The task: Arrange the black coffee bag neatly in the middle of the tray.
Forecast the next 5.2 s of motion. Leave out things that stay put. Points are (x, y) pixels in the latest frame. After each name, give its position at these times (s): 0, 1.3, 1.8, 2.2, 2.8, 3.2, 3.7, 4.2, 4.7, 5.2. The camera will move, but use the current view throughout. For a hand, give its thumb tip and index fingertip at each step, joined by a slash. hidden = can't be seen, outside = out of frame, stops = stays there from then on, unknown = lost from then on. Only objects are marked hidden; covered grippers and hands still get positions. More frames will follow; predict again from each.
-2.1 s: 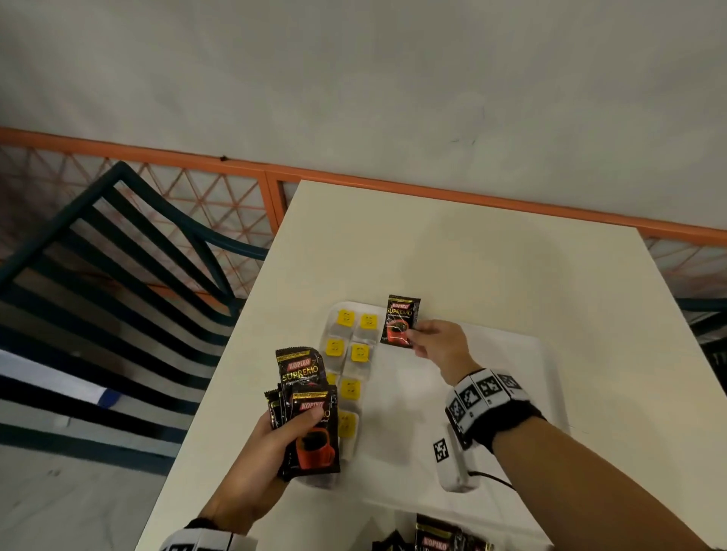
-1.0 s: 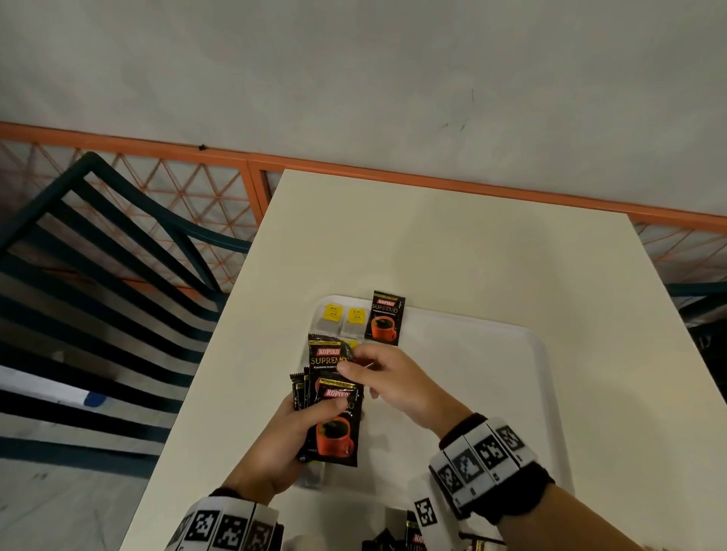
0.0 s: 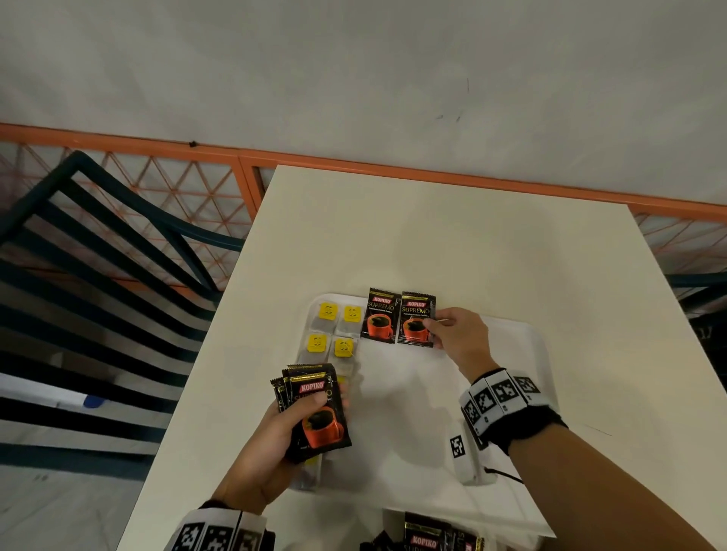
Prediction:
black coffee sachet: hidden (365, 349) (375, 331) (375, 331) (377, 323) stops
black coffee sachet: hidden hidden hidden hidden (363, 368) (417, 337) (412, 335) (414, 328) stops
black coffee sachet: hidden hidden hidden hidden hidden hidden (342, 399) (354, 394) (373, 352) (373, 350)
left hand: (330, 403)/(343, 384) (311, 404)/(323, 385) (324, 422)/(331, 391) (323, 413)/(331, 391) (324, 401)/(341, 396) (334, 403)/(340, 386) (338, 399)/(339, 381) (339, 391)/(349, 380) (327, 406)/(332, 388) (330, 400)/(330, 383)
right hand: (426, 321)/(430, 317) (380, 370)/(377, 368) (389, 340)/(391, 340) (391, 340)/(400, 342) (380, 387)/(372, 387) (429, 355)/(431, 350) (427, 345)/(435, 343) (364, 404)/(364, 406) (386, 362)/(389, 356) (384, 355)/(394, 351)

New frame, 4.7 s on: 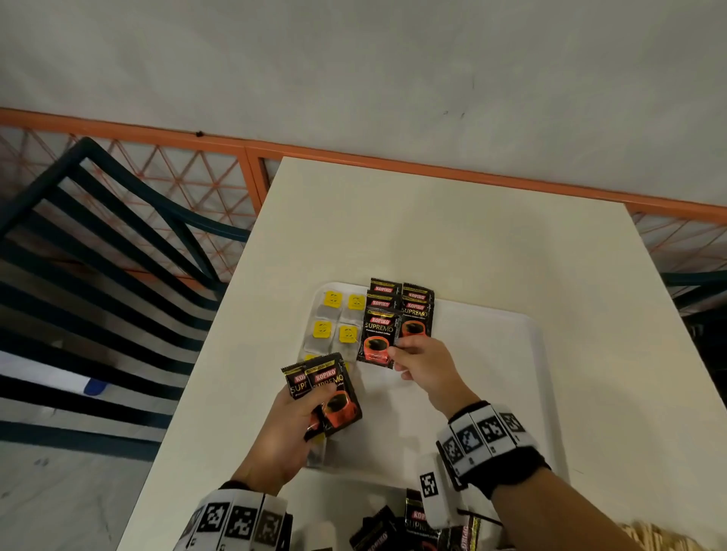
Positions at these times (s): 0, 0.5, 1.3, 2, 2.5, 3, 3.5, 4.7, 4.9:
black coffee sachet: (377, 339) (376, 338) (377, 321) stops
black coffee sachet: (334, 393) (340, 388) (382, 365) (415, 340) stops
black coffee sachet: hidden hidden (339, 383) (377, 354) (376, 355) (376, 362) stops
bunch of black coffee sachets: (409, 526) (409, 526) (409, 526) (409, 526) (409, 526) (409, 526) outside outside outside
left hand: (334, 387)/(338, 371) (337, 382)/(336, 367) (340, 385)/(354, 376) (380, 360)/(370, 343) (376, 361)/(360, 336) (405, 485)/(410, 459) outside/(411, 490) outside/(374, 518) outside/(375, 491)
right hand: (389, 348)/(393, 343) (388, 342)/(397, 338) (398, 371)/(392, 371) (429, 345)/(433, 342) (428, 346)/(434, 345) (444, 405)/(446, 404) outside/(451, 500) outside outside/(417, 469)

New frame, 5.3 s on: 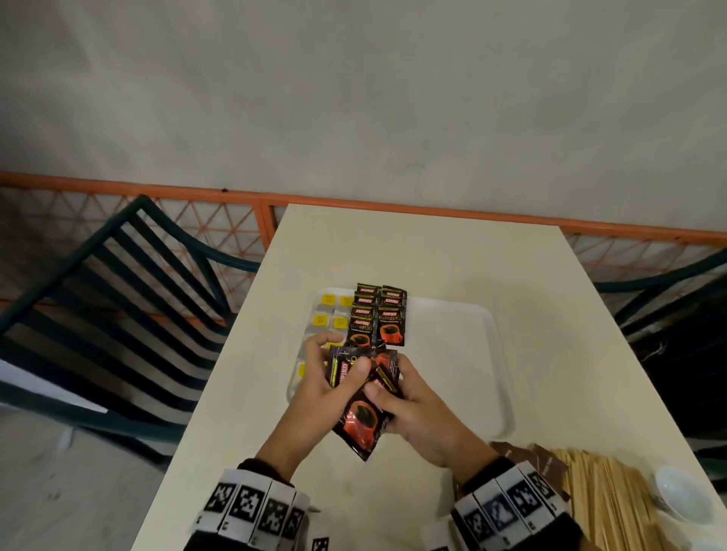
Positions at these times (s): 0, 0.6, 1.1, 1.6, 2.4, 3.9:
bunch of black coffee sachets: (362, 395) (351, 369) (348, 371) (340, 389) stops
black coffee sachet: hidden hidden hidden (368, 382) (354, 372) (386, 323)
left hand: (373, 358)/(351, 335) (367, 383)/(351, 324) (360, 380)/(344, 316) (339, 384)/(350, 344) (342, 401)/(349, 349) (335, 372)/(348, 361)
right hand: (360, 383)/(364, 354) (359, 348)/(341, 357) (358, 357)/(362, 364) (365, 375)/(369, 344) (360, 382)/(363, 384) (369, 337)/(370, 345)

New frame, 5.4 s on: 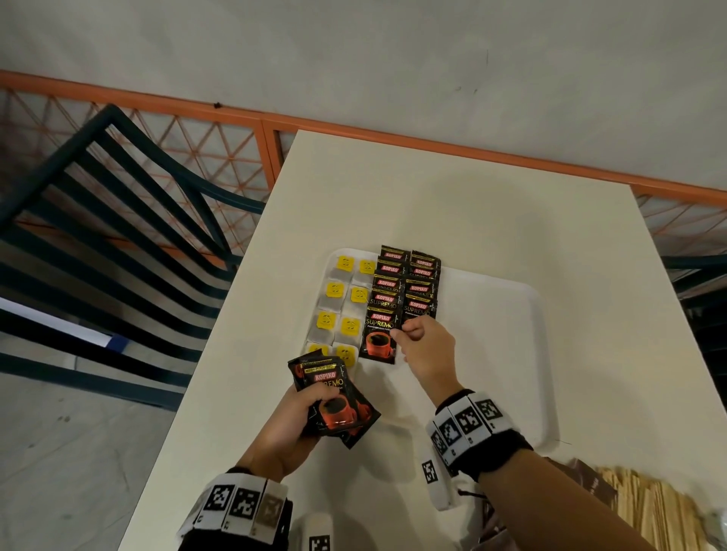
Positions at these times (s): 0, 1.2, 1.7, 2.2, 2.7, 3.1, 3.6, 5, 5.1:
bunch of black coffee sachets: (333, 398) (342, 402) (343, 402) (334, 400) (313, 391) (317, 395) (323, 396) (343, 400) (345, 401)
black coffee sachet: hidden (355, 411) (357, 408) (365, 396) (382, 354) (376, 352) (377, 343) stops
black coffee sachet: hidden hidden hidden hidden (322, 389) (327, 393) (342, 385) (411, 348) (411, 348)
left hand: (341, 392)/(347, 369) (343, 400)/(352, 381) (350, 398)/(353, 378) (350, 385)/(358, 368) (322, 389)/(329, 369) (324, 392)/(329, 373) (338, 389)/(340, 366) (352, 392)/(357, 374) (356, 396)/(361, 376)
right hand: (395, 329)/(402, 328) (431, 349)/(432, 345) (427, 339)/(434, 342) (378, 394)/(373, 392) (390, 365)/(398, 363) (382, 364)/(393, 363) (357, 381)/(356, 379) (362, 401)/(364, 387) (363, 398)/(365, 386)

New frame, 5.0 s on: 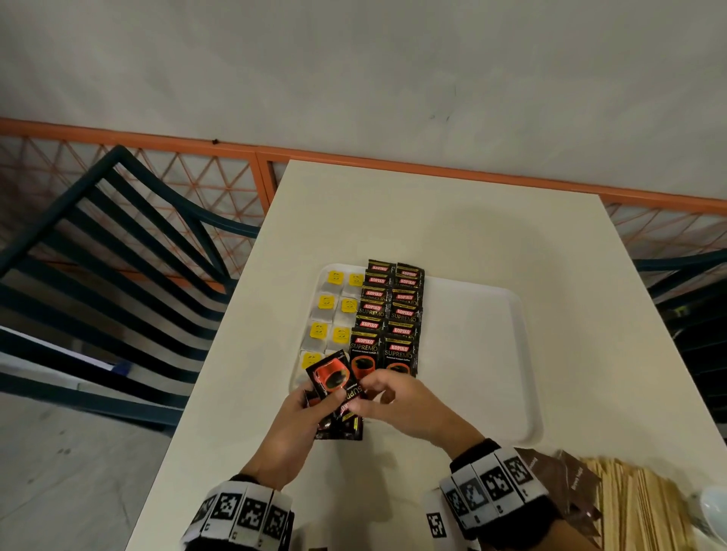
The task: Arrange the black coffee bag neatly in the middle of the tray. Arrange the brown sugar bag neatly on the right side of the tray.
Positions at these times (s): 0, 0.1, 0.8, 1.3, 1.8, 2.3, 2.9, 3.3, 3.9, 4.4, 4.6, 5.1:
black coffee sachet: (334, 378) (332, 378) (413, 384) (398, 393) stops
black coffee sachet: hidden hidden (346, 403) (365, 385) stops
bunch of brown sugar packets: (562, 483) (562, 483) (562, 483) (562, 483) (562, 483) (562, 483) (523, 533) (510, 508) (472, 467) (472, 473) (474, 475) (456, 472)
left hand: (343, 391)/(347, 376) (346, 395)/(351, 378) (337, 392)/(339, 388) (362, 385)/(360, 379) (358, 390)/(352, 366) (453, 484)/(465, 468) outside/(502, 449) (502, 529)/(502, 492) (482, 472)/(476, 428) (487, 446)/(476, 448) (479, 443)/(462, 458) (474, 479)/(470, 419)
right hand: (351, 398)/(354, 387) (352, 396)/(355, 386) (427, 370)/(430, 355) (406, 373)/(401, 359) (409, 373)/(405, 357) (512, 464)/(507, 455) (531, 476)/(545, 438) (534, 476)/(535, 463) (501, 466)/(478, 444) (469, 458)/(451, 437) (471, 458)/(450, 435) (454, 466)/(428, 430)

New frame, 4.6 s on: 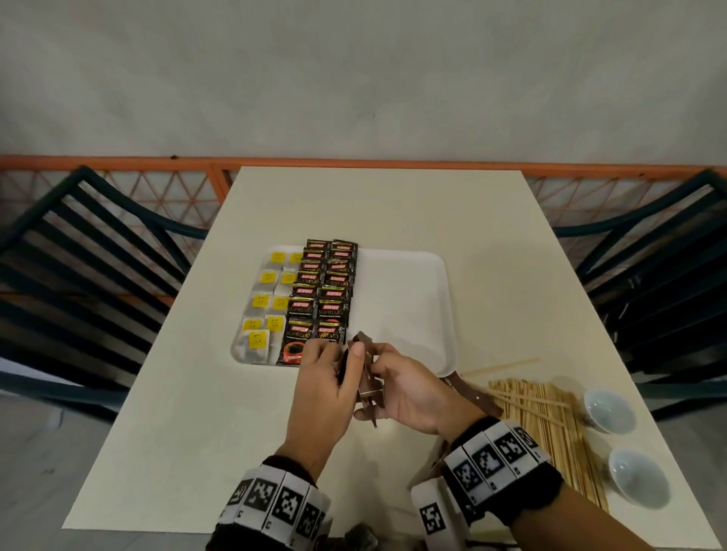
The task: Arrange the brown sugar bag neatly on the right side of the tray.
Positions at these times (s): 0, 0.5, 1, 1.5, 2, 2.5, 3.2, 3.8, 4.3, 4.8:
bunch of brown sugar packets: (363, 375) (348, 375) (328, 396) (311, 400) (320, 403) (333, 399) (292, 397) (219, 358) (228, 325) (265, 281)
brown sugar packet: hidden hidden hidden hidden hidden (398, 429) (405, 415) (386, 344) (378, 273) (373, 257)
left hand: (357, 342)/(356, 365) (365, 380)/(356, 329) (342, 395)/(354, 375) (326, 397)/(337, 374) (335, 403)/(344, 382) (350, 417)/(365, 392) (317, 387)/(319, 368) (243, 357)/(250, 339) (248, 336)/(254, 320) (279, 296)/(284, 283)
right hand: (367, 367)/(350, 352) (350, 373)/(333, 350) (369, 391)/(355, 371) (450, 505)/(428, 456) (405, 457)/(405, 434) (350, 384)/(339, 360) (398, 418)/(411, 385) (389, 348)/(388, 347) (382, 281)/(383, 279) (382, 259)/(388, 261)

